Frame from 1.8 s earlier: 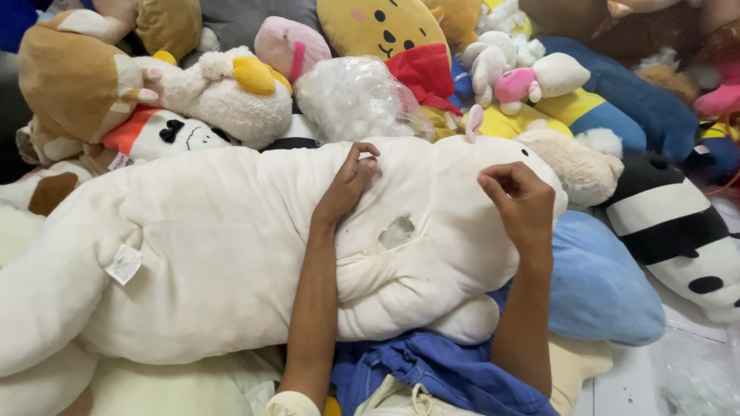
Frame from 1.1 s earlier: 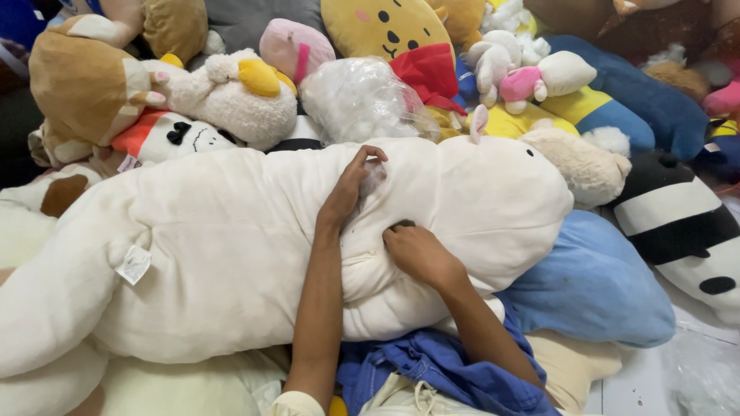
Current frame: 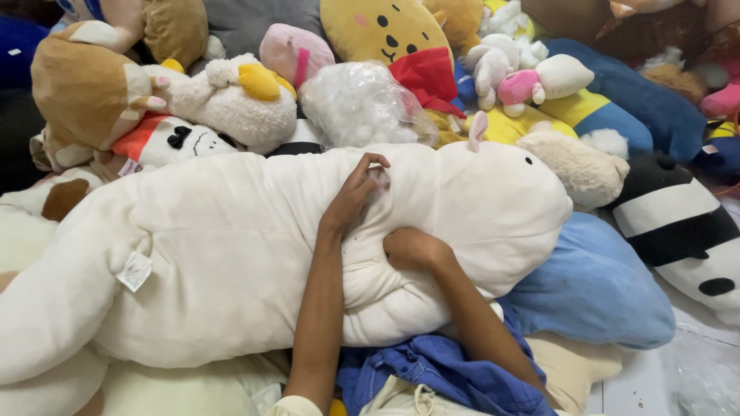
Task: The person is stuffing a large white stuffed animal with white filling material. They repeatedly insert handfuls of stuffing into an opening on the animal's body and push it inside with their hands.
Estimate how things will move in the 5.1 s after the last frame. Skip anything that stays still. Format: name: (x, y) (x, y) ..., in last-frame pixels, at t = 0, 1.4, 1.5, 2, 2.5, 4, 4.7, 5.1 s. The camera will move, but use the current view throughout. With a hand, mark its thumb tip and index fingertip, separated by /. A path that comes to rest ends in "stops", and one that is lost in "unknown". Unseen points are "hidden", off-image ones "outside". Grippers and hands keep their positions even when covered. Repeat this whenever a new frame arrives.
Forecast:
left hand: (378, 186)/(389, 168) (393, 181)/(394, 184) (392, 178)/(392, 186) (373, 167)/(385, 183) (399, 189)/(391, 189) (396, 194)/(394, 179) (381, 191)/(383, 153) (369, 188)/(367, 142)
right hand: (395, 254)/(391, 258) (393, 187)/(400, 186) (403, 184)/(408, 184) (415, 221)/(416, 213) (391, 186)/(396, 179) (423, 186)/(426, 186) (400, 245)/(387, 246) (399, 192)/(399, 181)

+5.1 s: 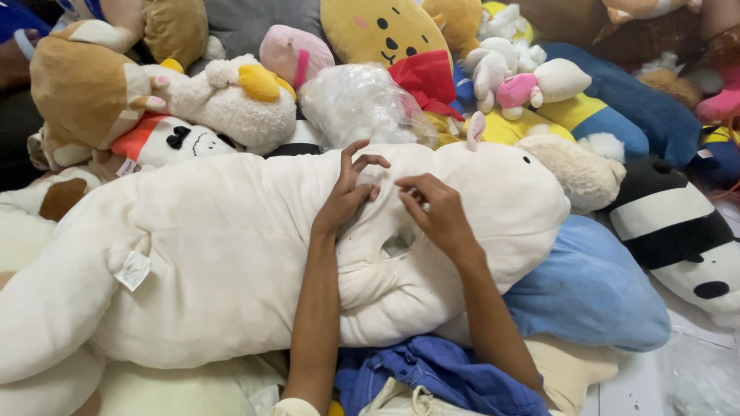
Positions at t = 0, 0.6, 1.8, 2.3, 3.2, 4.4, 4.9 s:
left hand: (369, 190)/(367, 144) (387, 180)/(383, 159) (376, 169)/(373, 161) (383, 176)/(377, 170) stops
right hand: (399, 194)/(398, 183) (387, 177)/(394, 172) (418, 233)/(412, 225) (398, 204)/(400, 182) (445, 212)/(450, 206) (392, 182)/(397, 182) (422, 184)/(422, 185)

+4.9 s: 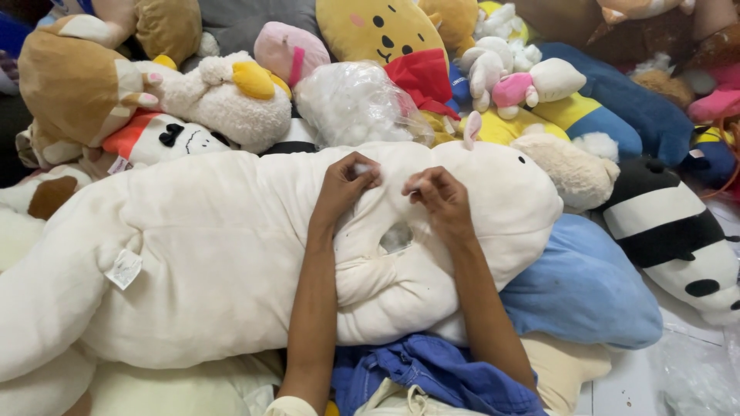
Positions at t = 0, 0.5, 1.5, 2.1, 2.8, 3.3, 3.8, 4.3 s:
wad of white stuffing: (362, 170) (360, 170) (370, 177) (360, 171) (366, 172) (368, 173) (372, 175) (373, 183)
left hand: (381, 174)/(380, 165) (379, 173)/(377, 166) (388, 184)/(383, 177) (375, 170)/(376, 169) (379, 182)/(376, 166) (382, 178)/(382, 171) (386, 182)/(386, 161) (392, 189)/(391, 181)
right hand: (420, 181)/(420, 182) (408, 229)/(403, 220) (384, 183)/(390, 178) (422, 194)/(426, 193) (392, 197)/(393, 182) (390, 177)/(394, 179) (412, 174)/(416, 170) (389, 185)/(395, 182)

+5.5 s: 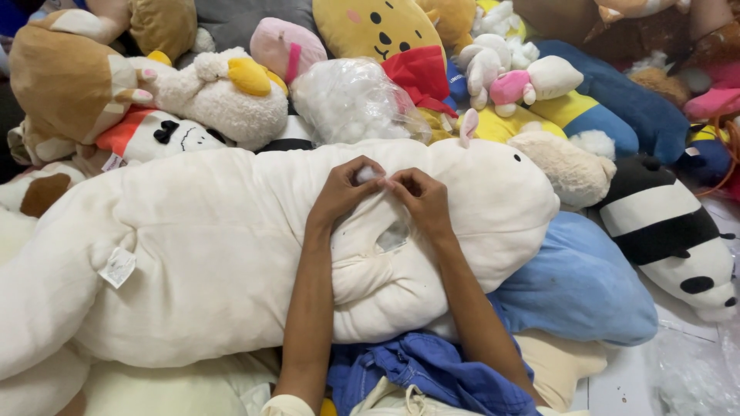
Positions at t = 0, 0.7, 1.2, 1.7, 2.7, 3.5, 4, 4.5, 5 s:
left hand: (388, 182)/(382, 170) (364, 173)/(383, 161) (381, 179)/(382, 153) (385, 180)/(384, 172) (382, 175)/(381, 169) (368, 180)/(376, 149) (386, 190)/(383, 182) (381, 183)/(380, 179) (376, 176)/(377, 179)
right hand: (385, 183)/(389, 180) (399, 239)/(391, 239) (384, 182)/(388, 168) (393, 180)/(393, 183) (407, 179)/(406, 178) (397, 238)/(385, 230) (383, 192)/(389, 186) (403, 190)/(403, 194) (452, 182)/(452, 184)

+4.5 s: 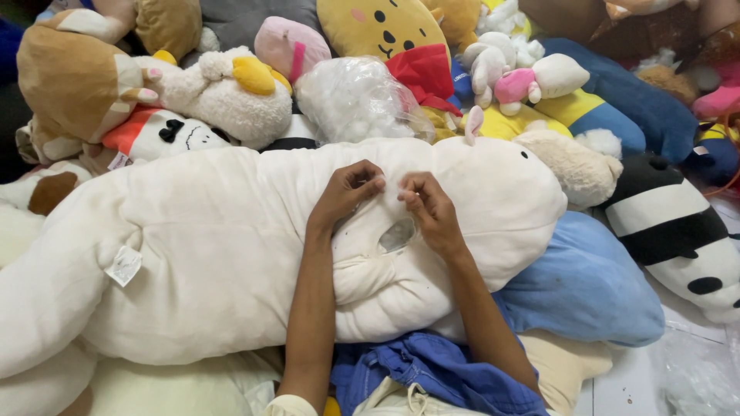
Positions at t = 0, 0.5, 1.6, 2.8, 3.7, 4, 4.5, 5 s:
wad of white stuffing: (372, 183) hidden (384, 196) hidden hidden hidden (393, 199) (393, 200)
left hand: (385, 183)/(384, 179) (380, 176)/(381, 179) (392, 194)/(390, 196) (384, 181)/(383, 183) (389, 192)/(389, 191) (386, 192)/(386, 185) (392, 201)/(391, 197) (390, 192)/(389, 190)
right hand: (407, 190)/(407, 194) (456, 182)/(456, 184) (391, 201)/(398, 198) (398, 235)/(393, 238) (385, 249)/(388, 249) (393, 237)/(388, 227) (387, 207)/(399, 201) (429, 192)/(426, 200)

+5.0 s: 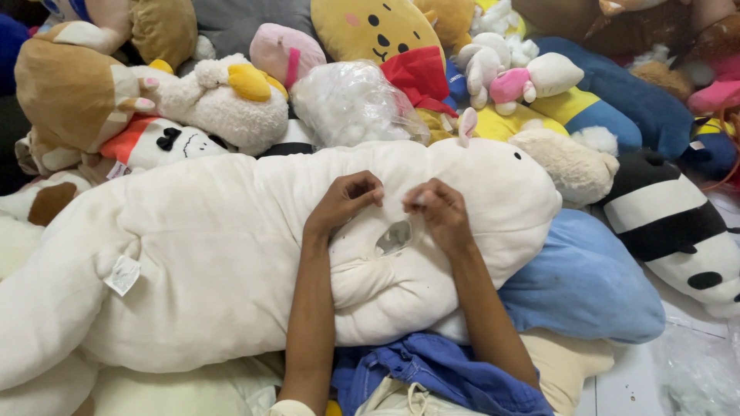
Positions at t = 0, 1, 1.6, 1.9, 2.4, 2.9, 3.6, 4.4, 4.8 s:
left hand: (386, 194)/(384, 192) (390, 220)/(390, 218) (381, 192)/(387, 196) (380, 188)/(384, 189) (381, 190)/(385, 191) (348, 158)/(354, 142) (350, 157)/(356, 148) (387, 145)/(370, 107) (392, 145)/(379, 100)
right hand: (424, 193)/(421, 201) (384, 227)/(394, 213) (394, 231)/(392, 229) (389, 247)/(383, 247) (386, 253)/(378, 256) (386, 230)/(375, 214) (349, 152)/(368, 123) (386, 102)/(398, 109) (372, 113)/(390, 111)

